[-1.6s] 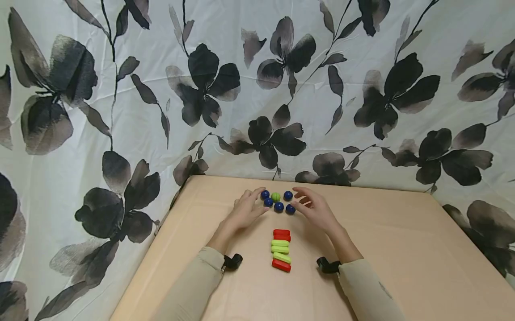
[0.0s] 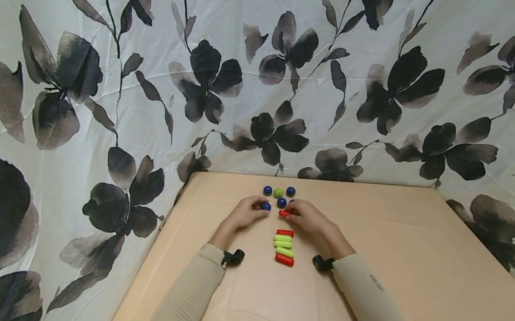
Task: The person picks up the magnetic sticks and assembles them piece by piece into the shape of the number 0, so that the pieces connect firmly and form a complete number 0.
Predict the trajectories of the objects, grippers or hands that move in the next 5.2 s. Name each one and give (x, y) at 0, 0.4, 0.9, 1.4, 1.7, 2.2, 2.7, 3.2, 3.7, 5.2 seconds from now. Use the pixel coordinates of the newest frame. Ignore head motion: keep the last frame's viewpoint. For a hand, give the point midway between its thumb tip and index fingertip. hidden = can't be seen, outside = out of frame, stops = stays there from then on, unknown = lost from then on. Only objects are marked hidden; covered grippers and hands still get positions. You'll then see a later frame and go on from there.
blue magnetic ball: (291, 202) hidden hidden hidden (294, 204) (294, 208) (292, 211) stops
red magnetic stick: (285, 233) (285, 233) (285, 233) (285, 233) (285, 233) (285, 233) (285, 233) (285, 233) (285, 233) (289, 220)
right hand: (283, 217) (279, 211) (277, 213) (280, 208) (294, 197) (291, 209) (289, 211) (289, 211) (294, 215) (287, 225)

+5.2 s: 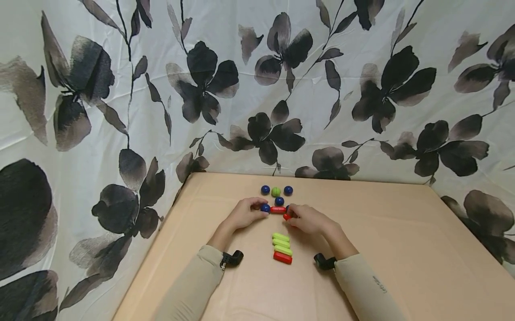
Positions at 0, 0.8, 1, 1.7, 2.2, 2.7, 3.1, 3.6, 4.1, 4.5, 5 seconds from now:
lime green magnetic stick: (281, 237) (281, 237) (281, 237) (281, 237) (281, 237) (281, 237) (281, 237) (282, 238) (277, 228) (275, 225) (268, 219)
left hand: (267, 209) (266, 210) (266, 211) (266, 211) (266, 210) (260, 205) (278, 232) (279, 244) (276, 234) (275, 228) (272, 225)
right hand: (285, 222) (286, 226) (286, 227) (288, 214) stops

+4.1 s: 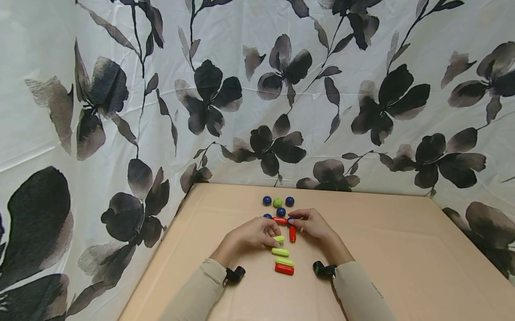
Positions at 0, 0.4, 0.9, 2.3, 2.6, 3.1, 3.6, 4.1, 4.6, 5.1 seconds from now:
lime green magnetic stick: (278, 238) (277, 235) (270, 229) stops
blue magnetic ball: (281, 211) (281, 211) (281, 211) (281, 211) (281, 211) (281, 211) (285, 205) (294, 215) (294, 235) (293, 243)
left hand: (278, 243) (277, 237) (274, 235) (267, 215) stops
right hand: (288, 220) (288, 220) (288, 220) (286, 217) (285, 209) (277, 210) (282, 203) (289, 215) (290, 238) (289, 247)

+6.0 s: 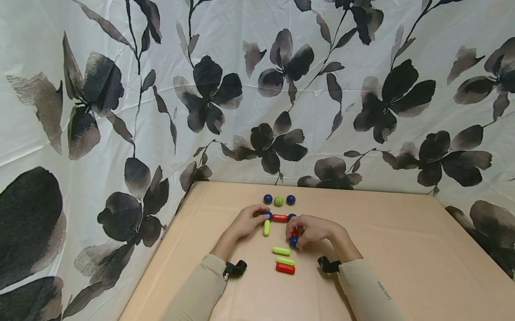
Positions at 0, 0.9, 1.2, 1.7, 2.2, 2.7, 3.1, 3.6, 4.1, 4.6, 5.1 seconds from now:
blue magnetic ball: (267, 199) (267, 199) (267, 199) (267, 199) (269, 203) (264, 201) (259, 205) (261, 216) (264, 230) (268, 236) (266, 239)
left hand: (267, 214) (268, 214) (267, 212) (265, 195) (270, 201) (264, 199) (259, 204) (264, 218) (266, 233) (270, 241) (270, 246)
right hand: (291, 245) (291, 215) stops

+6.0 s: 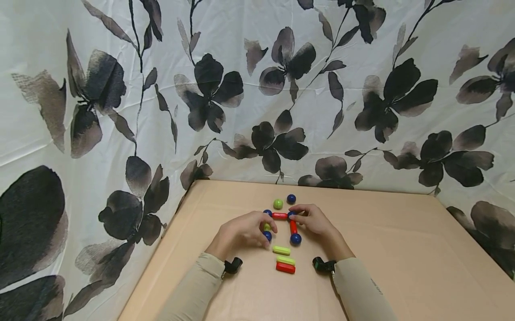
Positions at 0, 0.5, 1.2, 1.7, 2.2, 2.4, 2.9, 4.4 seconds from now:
lime green magnetic stick: (282, 251) (282, 251) (282, 251) (282, 249) (280, 242) (280, 223) hidden (299, 245)
left hand: (272, 240) (267, 211) stops
right hand: (289, 215) (289, 214) (280, 235) (278, 249) (275, 246) (275, 227) (280, 222) (295, 256)

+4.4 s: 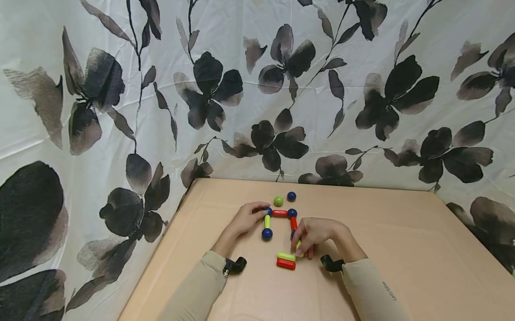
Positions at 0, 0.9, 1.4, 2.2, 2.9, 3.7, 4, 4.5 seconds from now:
lime green magnetic stick: (286, 257) (286, 257) (286, 257) (286, 257) (286, 257) (286, 251) (286, 239) (276, 232)
left hand: (267, 209) (267, 209) (267, 210) (271, 209) (286, 254) (284, 256) (284, 241) (277, 241)
right hand: (293, 255) (292, 255) (291, 221) (289, 225) stops

